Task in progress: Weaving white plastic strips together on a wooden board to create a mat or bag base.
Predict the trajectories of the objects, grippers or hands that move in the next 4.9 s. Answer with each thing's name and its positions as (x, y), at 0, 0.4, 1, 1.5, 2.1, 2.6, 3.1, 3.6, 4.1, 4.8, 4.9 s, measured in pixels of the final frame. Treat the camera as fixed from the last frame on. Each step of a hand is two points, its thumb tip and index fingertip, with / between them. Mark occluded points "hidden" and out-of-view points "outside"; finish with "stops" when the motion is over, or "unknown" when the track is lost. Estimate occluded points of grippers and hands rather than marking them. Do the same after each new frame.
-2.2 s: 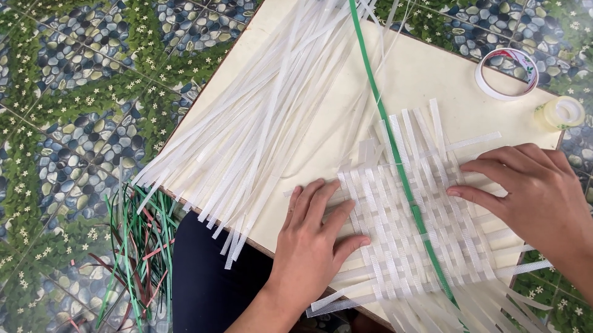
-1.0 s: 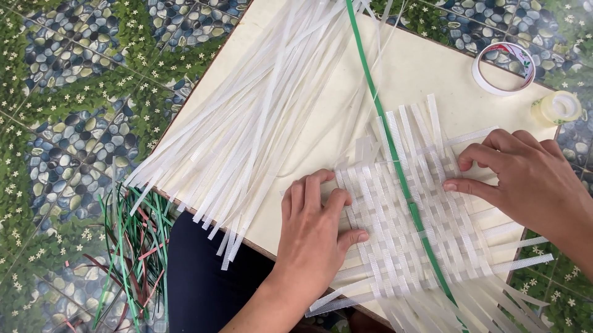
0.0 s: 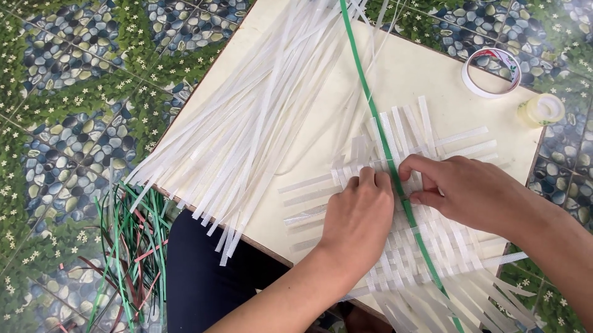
left hand: (363, 217)/(377, 192) (362, 218)/(379, 188) (369, 206)/(379, 189) (295, 228)/(305, 215) (338, 261)/(342, 251) (344, 252)/(360, 220) (385, 248)/(365, 226) (367, 251)/(376, 237) (374, 249)/(380, 235) (372, 245)/(379, 239) (365, 247)/(376, 235)
right hand: (417, 199)/(410, 186) (414, 197)/(411, 186) (423, 195)/(423, 178) (506, 211)/(500, 202) (443, 228)/(448, 230) (476, 213)/(461, 198) (439, 238)/(425, 195) (439, 234)/(427, 200) (442, 227)/(431, 203) (441, 230)/(431, 204) (442, 231)/(426, 200)

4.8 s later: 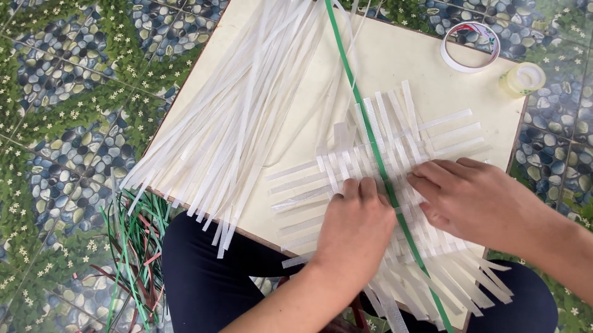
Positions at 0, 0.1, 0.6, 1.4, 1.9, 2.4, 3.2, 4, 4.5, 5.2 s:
left hand: (360, 228)/(365, 222) (353, 231)/(363, 218) (357, 241)/(358, 214) (353, 244)/(362, 217) (346, 254)/(360, 215) (350, 245)/(360, 219) (333, 245)/(354, 216) (340, 246)/(348, 205) (348, 252)/(353, 210) (347, 250)/(361, 210)
right hand: (426, 208)/(415, 184) (426, 209)/(409, 181) (432, 229)/(414, 181) (426, 234)/(429, 189) (438, 225)/(416, 185) (438, 223)/(418, 183) (436, 203)/(410, 185) (455, 178)/(452, 181) (419, 200)/(426, 208) (418, 199)/(428, 207)

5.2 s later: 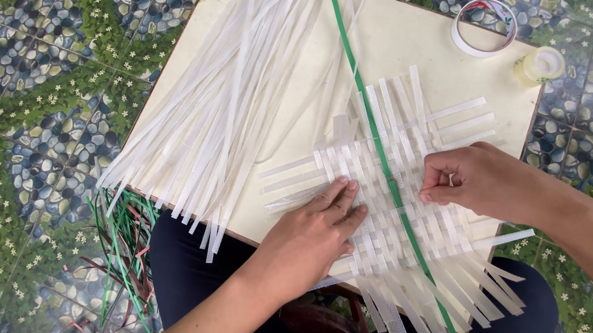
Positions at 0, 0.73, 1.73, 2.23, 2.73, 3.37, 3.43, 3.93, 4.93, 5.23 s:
left hand: (348, 250)/(364, 208) (339, 236)/(392, 211) (364, 254)/(391, 213) (345, 246)/(382, 213) (357, 243)/(370, 203) (365, 259)/(369, 201) (365, 259)/(369, 201) (346, 258)/(369, 203) (351, 266)/(364, 209) (345, 265)/(347, 250)
right hand: (425, 196)/(436, 204) (421, 201)/(433, 204) (407, 206)/(434, 199) (409, 207)/(430, 206) (479, 199)/(457, 186) (445, 233)/(420, 187) (444, 230)/(420, 188) (452, 230)/(440, 217) (457, 230)/(448, 234) (456, 230)/(449, 238)

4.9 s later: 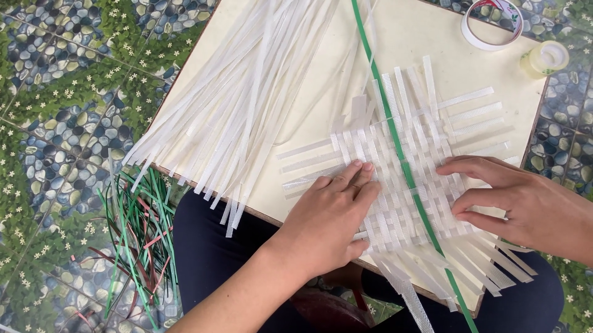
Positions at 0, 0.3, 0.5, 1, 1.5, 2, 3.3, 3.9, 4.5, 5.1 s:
woven white plastic strip mat: (408, 183) (407, 182) (407, 182) (407, 182) (407, 184) (408, 183) (409, 186) (413, 186) (413, 188) (420, 192)
left hand: (364, 246)/(377, 191) (358, 245)/(359, 231) (353, 241)/(350, 235) (354, 239)/(345, 233) (328, 213)/(355, 213) (353, 228)/(348, 216) (372, 252)/(347, 219) (375, 243)/(364, 196) (385, 81)/(402, 85) (368, 77)/(379, 86)
right hand: (465, 214)/(457, 219) (464, 214)/(457, 223) (464, 216)/(458, 223) (475, 190)/(462, 185) (508, 148)/(491, 139) (474, 181)/(475, 179) (459, 218)/(483, 209) (407, 148)/(409, 142) (390, 149)/(403, 152) (399, 153)/(407, 156)

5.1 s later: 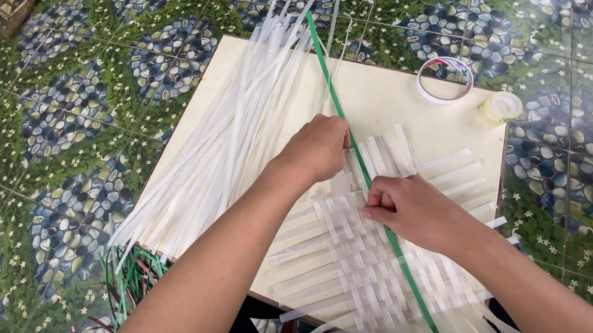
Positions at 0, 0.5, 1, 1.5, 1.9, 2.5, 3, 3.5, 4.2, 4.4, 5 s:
left hand: (329, 145)/(340, 153) (345, 151)/(345, 152) (376, 164)/(375, 174) (380, 176)/(367, 175) (367, 182)/(365, 185) (359, 184)/(359, 181) (359, 197)/(353, 192) (361, 207)/(348, 190) (351, 188)/(356, 184) (352, 190)/(357, 180) (353, 192)/(361, 182)
right hand: (369, 214)/(377, 215) (368, 213)/(377, 215) (369, 211)/(386, 216) (365, 212)/(385, 216) (366, 213)/(386, 217) (367, 212)/(386, 214) (383, 220)/(390, 221) (373, 217)/(387, 220) (371, 220)/(385, 219) (368, 223)/(385, 220) (367, 217)/(388, 221)

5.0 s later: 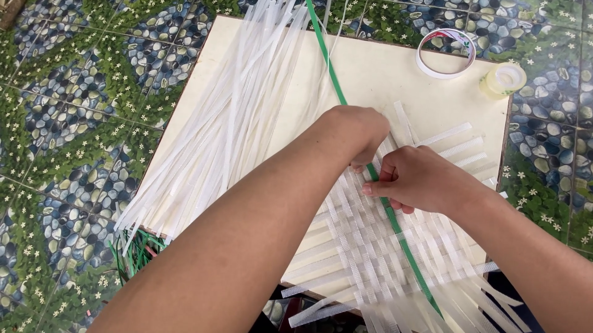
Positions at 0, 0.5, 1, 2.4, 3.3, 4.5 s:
left hand: (351, 170)/(358, 160) (353, 164)/(365, 157) (364, 159)/(356, 163) (338, 102)/(339, 119) (354, 122)/(342, 127) (372, 159)/(380, 159)
right hand: (364, 194)/(385, 197) (366, 190)/(386, 196) (372, 194)/(386, 195) (400, 175)/(403, 187) (383, 218)/(373, 174) (383, 215)/(368, 177)

